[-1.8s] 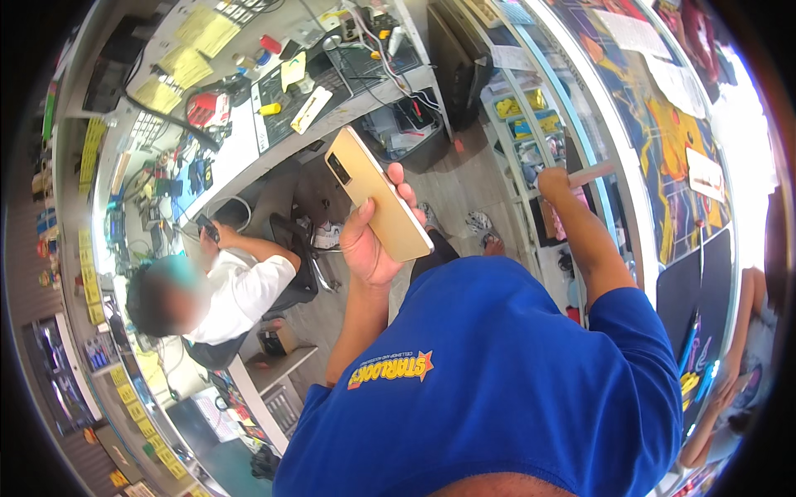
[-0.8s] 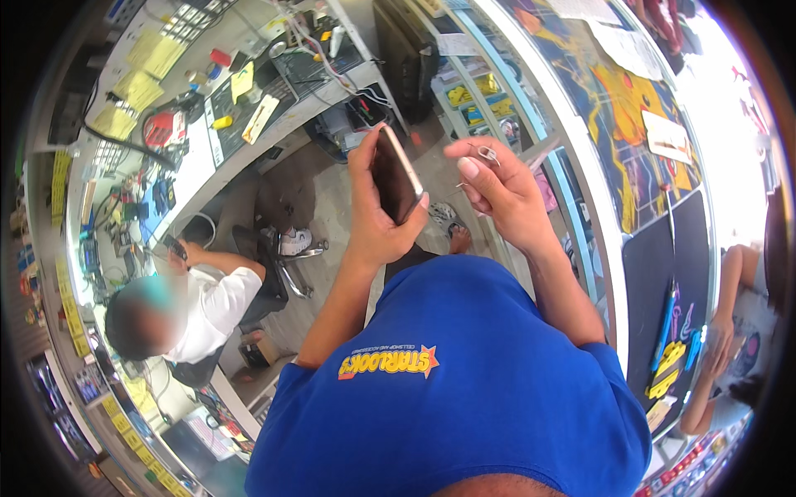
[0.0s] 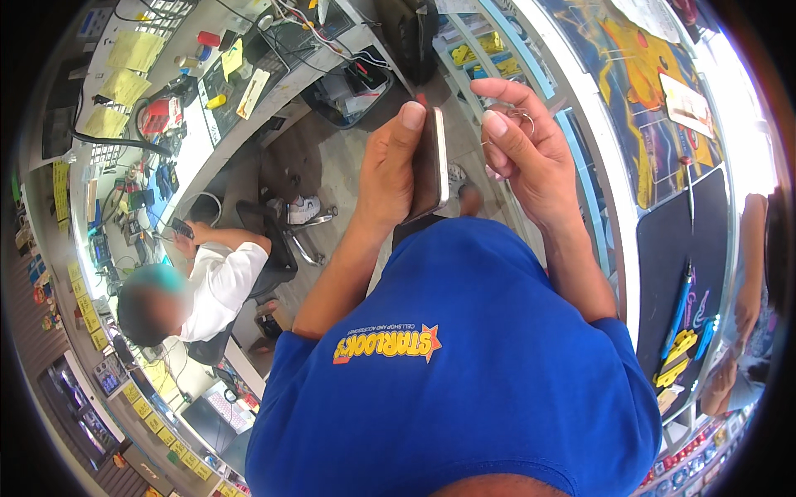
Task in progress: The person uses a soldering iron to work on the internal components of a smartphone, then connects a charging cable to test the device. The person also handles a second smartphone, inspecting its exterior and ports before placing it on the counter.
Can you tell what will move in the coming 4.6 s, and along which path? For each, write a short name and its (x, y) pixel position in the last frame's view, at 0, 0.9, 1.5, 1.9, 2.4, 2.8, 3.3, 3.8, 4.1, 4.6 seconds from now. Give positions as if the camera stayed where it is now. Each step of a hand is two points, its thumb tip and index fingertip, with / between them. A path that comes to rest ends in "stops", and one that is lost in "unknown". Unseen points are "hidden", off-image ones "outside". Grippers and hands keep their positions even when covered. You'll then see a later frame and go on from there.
gold smartphone: (430, 163) (453, 193) (383, 137) (372, 130) (377, 132) (372, 136) (352, 142) (340, 143) (340, 142) (334, 117)
SIM ejector pin on a key ring with red tag: (510, 119) (505, 137) (470, 126) (465, 140) (478, 173) (478, 179) (476, 181) (466, 174) (471, 184) (470, 175)
left hand: (397, 96)/(431, 154) (465, 130)/(468, 167) (337, 93)/(407, 97) (326, 102)/(393, 86) (320, 102)/(388, 87) (302, 108)/(372, 85) (273, 123)/(350, 84) (262, 133)/(331, 88) (259, 133)/(332, 78) (264, 87)/(356, 47)
right hand: (488, 115)/(471, 84) (476, 131)/(470, 138) (475, 128)/(473, 138) (475, 147)/(470, 149) (440, 171)/(456, 173) (443, 172)/(457, 176) (440, 173)/(456, 177) (429, 166)/(444, 168) (430, 169)/(447, 171) (444, 183)/(450, 154)

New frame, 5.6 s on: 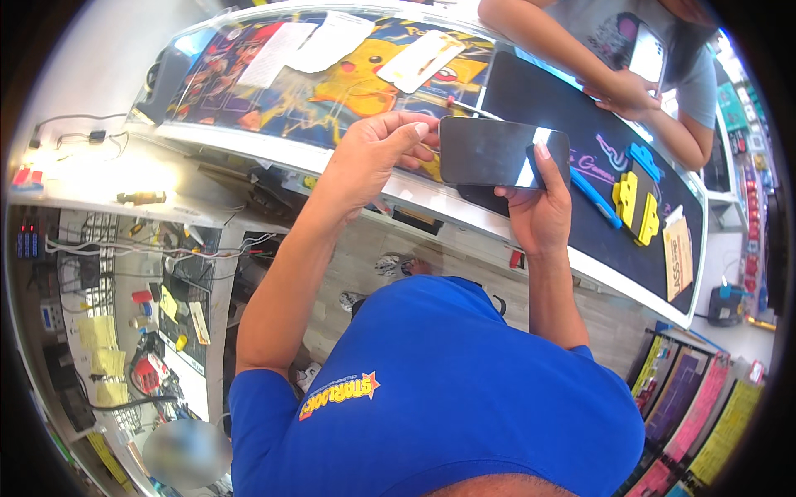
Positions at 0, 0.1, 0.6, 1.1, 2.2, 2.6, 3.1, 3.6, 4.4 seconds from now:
gold smartphone: (504, 154) (519, 160) (534, 170) (533, 166) (534, 162) (535, 162) (538, 164) (534, 183) (527, 191)
small SIM card tray: hidden hidden hidden hidden (484, 135) (484, 136) (474, 148) (556, 68) (623, 71)
left hand: (425, 125)/(434, 125) (450, 127)/(457, 132) (474, 128)/(474, 137) (484, 138)/(473, 143) (483, 122)/(482, 138) (485, 126)/(481, 140) (466, 144)/(463, 131) (557, 67)/(544, 71) (629, 71)/(614, 77)
right hand: (543, 146)/(521, 133) (557, 155)/(535, 142) (567, 167)/(551, 152) (566, 163)/(554, 153) (577, 165)/(559, 154) (577, 164)/(559, 152) (579, 166)/(561, 155) (560, 177)/(549, 164) (537, 190)/(519, 193)

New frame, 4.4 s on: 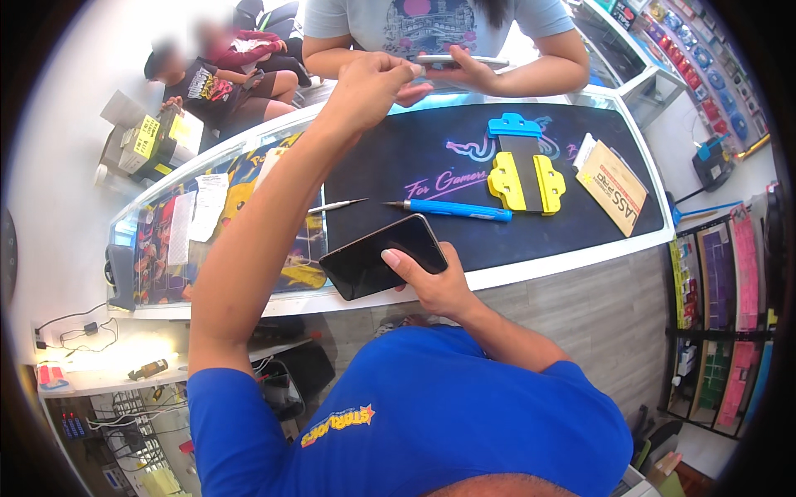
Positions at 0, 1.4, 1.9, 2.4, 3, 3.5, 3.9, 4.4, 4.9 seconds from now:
gold smartphone: (383, 257) (326, 301) (227, 488) outside outside hidden hidden hidden outside
left hand: (418, 67)/(419, 80) (334, 288)/(334, 277) (229, 470)/(231, 470) outside outside (236, 470)/(239, 468) (240, 468)/(243, 465) (247, 474)/(249, 471) outside/(293, 494)
right hand: (386, 253)/(382, 260) (347, 253)/(346, 239) (227, 330)/(233, 328) (199, 287)/(211, 273) (217, 250)/(225, 245) (207, 286)/(219, 285) (206, 285)/(218, 283) (206, 288)/(218, 285) (232, 239)/(235, 228)

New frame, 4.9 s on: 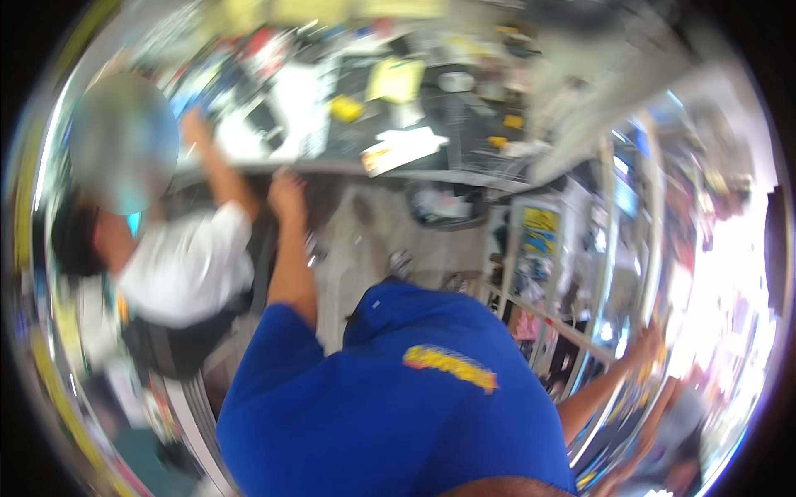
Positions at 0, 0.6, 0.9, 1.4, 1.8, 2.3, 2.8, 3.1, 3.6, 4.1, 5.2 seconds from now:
gold smartphone: (264, 123) (265, 120) (264, 120) (262, 139) (268, 200) (484, 223) (621, 332) (629, 337) (636, 328) (624, 369) (617, 351)
left hand: (285, 177)/(292, 178) (281, 126)/(255, 129) (272, 123)/(250, 131) (252, 126)/(265, 128) (249, 195)/(281, 165) (487, 204)/(515, 206) (648, 277)/(652, 331) (658, 286)/(662, 334) (659, 271)/(672, 318) (650, 323)/(664, 348) (629, 305)/(653, 324)
right hand: (650, 323)/(651, 319) (666, 315)/(657, 316) (662, 318)/(654, 317) (662, 319)/(655, 320) (654, 322)/(659, 320) (651, 316)/(645, 316) (652, 311)/(644, 307) (656, 317)/(647, 313) (649, 337)/(637, 323) (642, 362)/(624, 356) (628, 352)/(616, 334)

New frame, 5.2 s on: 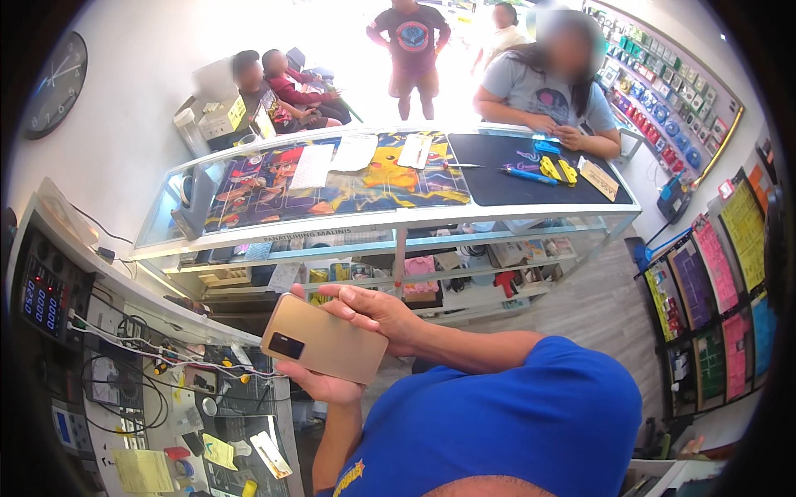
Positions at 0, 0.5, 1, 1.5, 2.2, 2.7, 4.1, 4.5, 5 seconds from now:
gold smartphone: (323, 340) (361, 338) (455, 273) (514, 240) (505, 253) (459, 269) (461, 267) (357, 460) outside
left hand: (269, 368)/(298, 287) (305, 357)/(335, 287) (416, 291)/(427, 227) (501, 247)/(480, 204) (486, 271)/(467, 214) (420, 284)/(430, 224) (429, 287)/(439, 230) (340, 462)/(337, 465) outside
right hand: (351, 274)/(334, 304) (393, 276)/(382, 310) (455, 233)/(446, 256) (493, 212)/(483, 233) (466, 223)/(461, 248) (450, 225)/(458, 252) (428, 225)/(420, 245) (367, 191)/(376, 211) (358, 185)/(361, 205)

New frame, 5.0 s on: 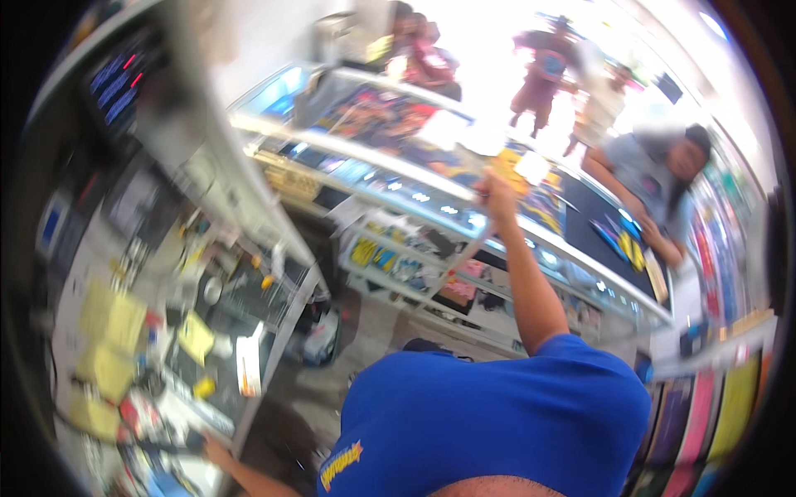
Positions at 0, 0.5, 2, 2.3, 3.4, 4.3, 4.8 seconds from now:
gold smartphone: (197, 442) hidden (201, 421) hidden hidden hidden hidden
left hand: (206, 429)/(198, 434) (204, 405)/(197, 407) (208, 413)/(190, 425) (207, 416)/(192, 422) (343, 290)/(338, 284) (493, 161)/(494, 138) (546, 185)/(531, 167)
right hand: (487, 170)/(479, 188) (505, 174)/(498, 194) (510, 154)/(504, 166) (501, 178)/(497, 179) (538, 190)/(520, 202) (599, 241)/(593, 256) (601, 242)/(594, 255)

